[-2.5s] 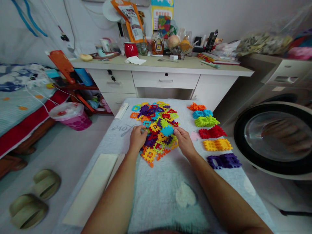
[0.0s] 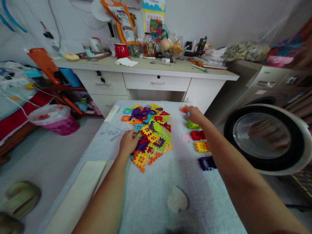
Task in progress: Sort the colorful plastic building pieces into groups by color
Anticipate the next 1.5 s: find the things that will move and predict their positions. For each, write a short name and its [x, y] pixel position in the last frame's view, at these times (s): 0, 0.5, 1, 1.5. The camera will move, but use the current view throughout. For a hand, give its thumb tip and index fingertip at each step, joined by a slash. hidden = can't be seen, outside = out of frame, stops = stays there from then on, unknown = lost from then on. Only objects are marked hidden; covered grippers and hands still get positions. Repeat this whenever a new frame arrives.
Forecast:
red plastic building piece: [167, 127] [165, 126] [168, 126] [173, 131]
right hand: [185, 117]/[182, 111] [170, 132]/[166, 127] [174, 132]/[170, 129] [177, 134]/[174, 131]

